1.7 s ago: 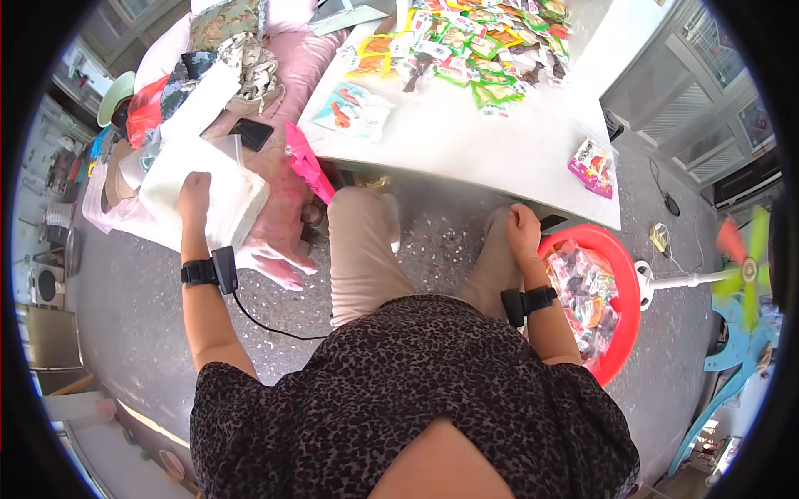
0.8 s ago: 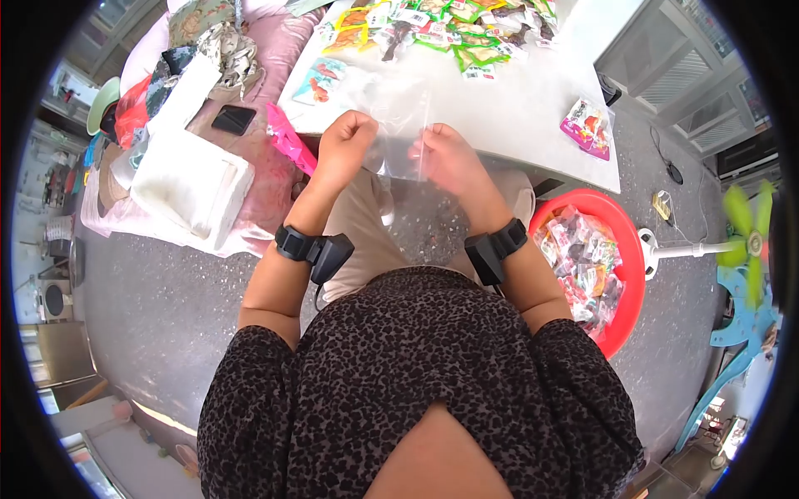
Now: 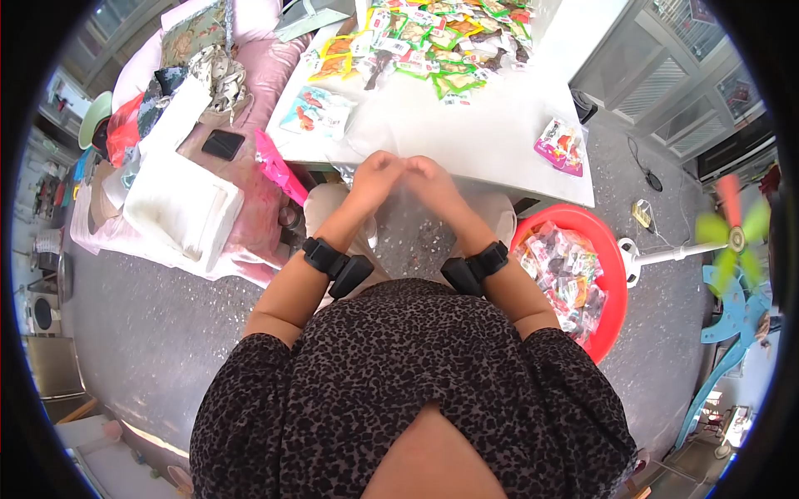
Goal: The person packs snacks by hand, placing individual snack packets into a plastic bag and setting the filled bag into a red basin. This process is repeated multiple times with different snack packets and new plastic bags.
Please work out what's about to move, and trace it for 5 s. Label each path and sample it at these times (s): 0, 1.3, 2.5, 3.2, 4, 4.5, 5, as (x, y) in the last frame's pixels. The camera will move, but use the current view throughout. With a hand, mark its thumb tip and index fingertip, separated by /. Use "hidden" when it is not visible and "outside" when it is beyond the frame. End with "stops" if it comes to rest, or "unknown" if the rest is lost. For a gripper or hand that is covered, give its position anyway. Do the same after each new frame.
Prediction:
clear plastic zip bag: (381, 135) (382, 107) (384, 115) (389, 126) (401, 130) (399, 137) (396, 136)
green snack packet: hidden (454, 60) (453, 60) (471, 128) (472, 141) (460, 147) (461, 147)
left hand: (400, 163)/(399, 166) (397, 135)/(393, 130) (418, 144)/(414, 144) (424, 139)/(420, 141) (439, 147)/(436, 147) (438, 149)/(437, 150) (429, 141)/(429, 141)
right hand: (404, 175)/(399, 173) (402, 131)/(398, 130) (475, 56)/(477, 58) (498, 136)/(496, 134) (496, 149)/(496, 144) (478, 158)/(478, 154) (473, 158)/(472, 147)

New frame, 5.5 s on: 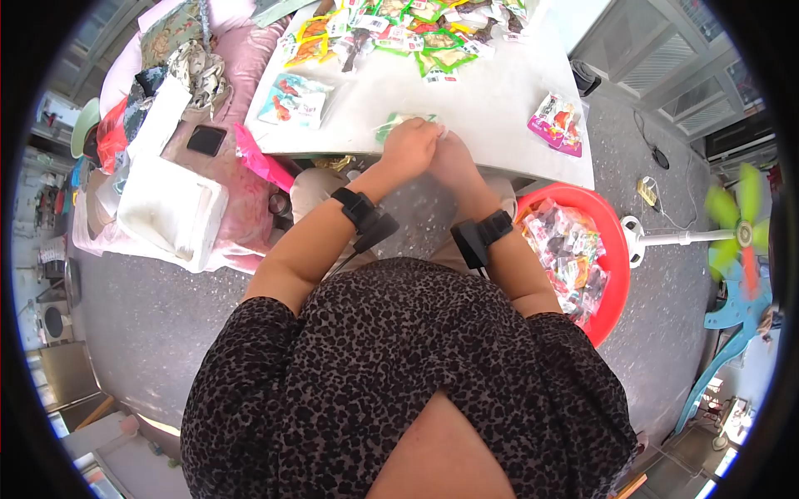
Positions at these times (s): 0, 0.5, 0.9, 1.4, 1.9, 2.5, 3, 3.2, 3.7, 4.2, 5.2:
clear plastic zip bag: (390, 122) (396, 102) (385, 102) (390, 107) (386, 103) (389, 106) (390, 107) (391, 106) (393, 112) (390, 109) (388, 107)
green snack packet: (402, 125) (401, 99) (384, 101) (386, 104) (385, 100) (387, 103) (388, 104) (388, 104) (390, 108) (385, 104) (379, 97)
green snack packet: hidden hidden (442, 39) (442, 39) (438, 41) (458, 113) (456, 129) (462, 127) (459, 148) (453, 135) (460, 134)
left hand: (433, 136)/(433, 134) (426, 132)/(425, 128) (425, 131)/(424, 127) (423, 139)/(418, 140) (423, 140)/(419, 140) (423, 140)/(419, 141) (423, 140)/(420, 140) (422, 138)/(420, 139) (431, 139)/(427, 139) (425, 134)/(422, 133) (414, 110)/(413, 114)
right hand: (424, 142)/(419, 128) (411, 129)/(407, 123) (412, 121)/(404, 121) (477, 64)/(479, 60) (452, 50)/(458, 48) (456, 103)/(460, 99) (474, 138)/(489, 130) (484, 133)/(489, 134) (482, 142)/(487, 141) (469, 130)/(470, 124) (486, 137)/(490, 133)

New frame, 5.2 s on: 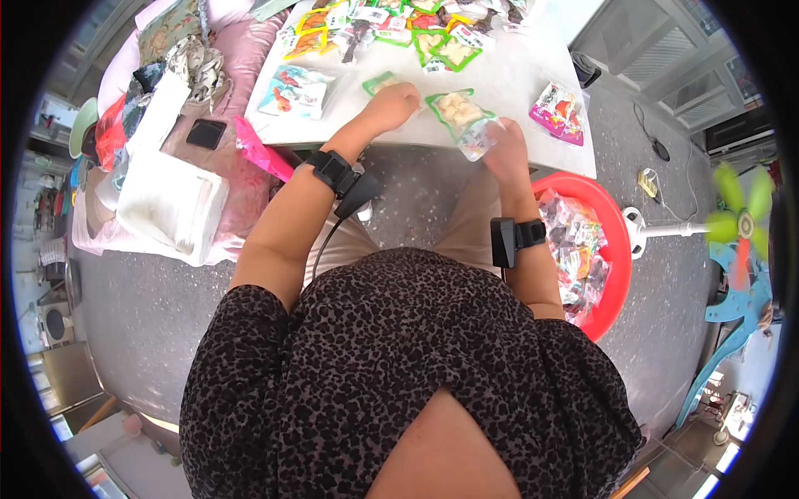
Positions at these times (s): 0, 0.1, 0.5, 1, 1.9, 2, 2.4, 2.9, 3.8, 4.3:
green snack packet: (463, 120) (455, 121) (451, 134) (467, 128) (447, 144) (444, 141) (388, 120) (369, 109) stops
left hand: (416, 98)/(415, 102) (416, 94)/(414, 98) (399, 92)/(395, 93) (413, 117)/(411, 118) (434, 124)/(436, 119) (435, 123)/(437, 117) (430, 129)/(436, 123) (423, 130)/(421, 128) (425, 139)/(421, 140) (424, 138)/(421, 137)
right hand: (489, 124)/(492, 120) (482, 125)/(487, 121) (472, 130)/(476, 126) (494, 131)/(498, 127) (460, 137)/(463, 133) (454, 129)/(457, 125) (423, 117)/(416, 112) (409, 118)/(399, 115) (454, 35)/(464, 24) (444, 25)/(450, 25)

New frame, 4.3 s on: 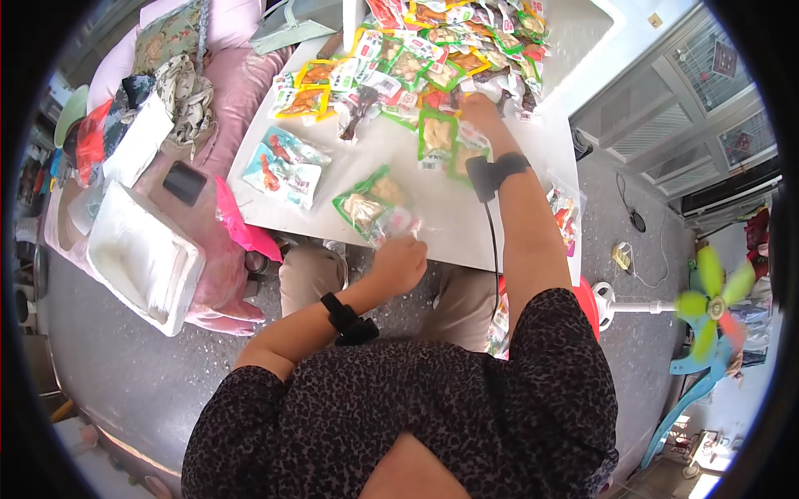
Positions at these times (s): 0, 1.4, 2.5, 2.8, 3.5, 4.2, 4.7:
clear plastic zip bag: (378, 208) (379, 211) (388, 239) (387, 225) (390, 234) (394, 233) (385, 225)
green snack packet: (390, 193) (388, 196) (398, 223) (396, 209) (398, 217) hidden hidden
green snack packet: (367, 213) (370, 216) (376, 242) (373, 228) (377, 239) (368, 238) (362, 231)
green snack packet: hidden (485, 178) (481, 283) (479, 273) (449, 246) (406, 222) (392, 214)
left hand: (422, 256)/(419, 254) (423, 255)/(420, 250) (433, 289)/(444, 270) (425, 270)/(422, 259) (435, 273)/(432, 270) (431, 278)/(428, 275) (426, 277)/(424, 263)
right hand: (458, 110)/(463, 110) (492, 196)/(490, 180) (501, 292)/(500, 279) (499, 282)/(500, 272) (468, 258)/(467, 244) (429, 241)/(421, 233) (423, 228)/(413, 230)

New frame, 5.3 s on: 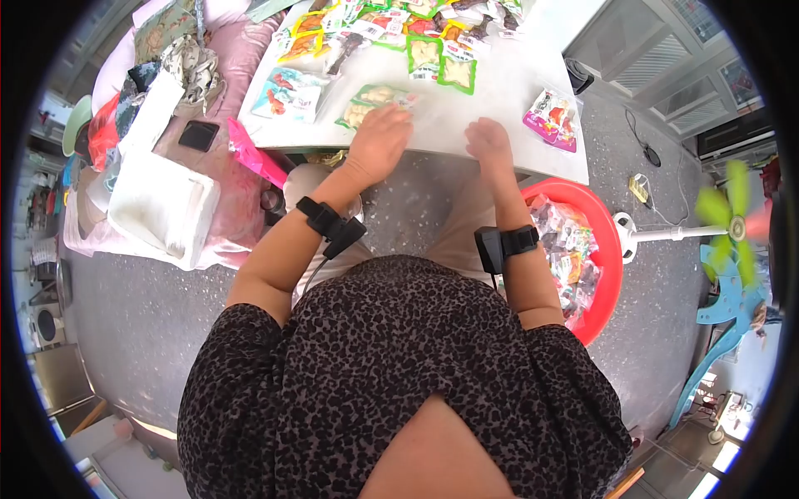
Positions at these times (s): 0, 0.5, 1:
clear plastic zip bag: (377, 107) (403, 157) (464, 214)
green snack packet: (358, 115) (393, 174) (459, 224)
green snack packet: (382, 96) (411, 160) (465, 212)
left hand: (404, 138)/(411, 127) (394, 106)/(405, 110) (470, 174)/(471, 174)
right hand: (470, 131)/(478, 119) (447, 135)/(444, 117) (482, 196)/(488, 188)

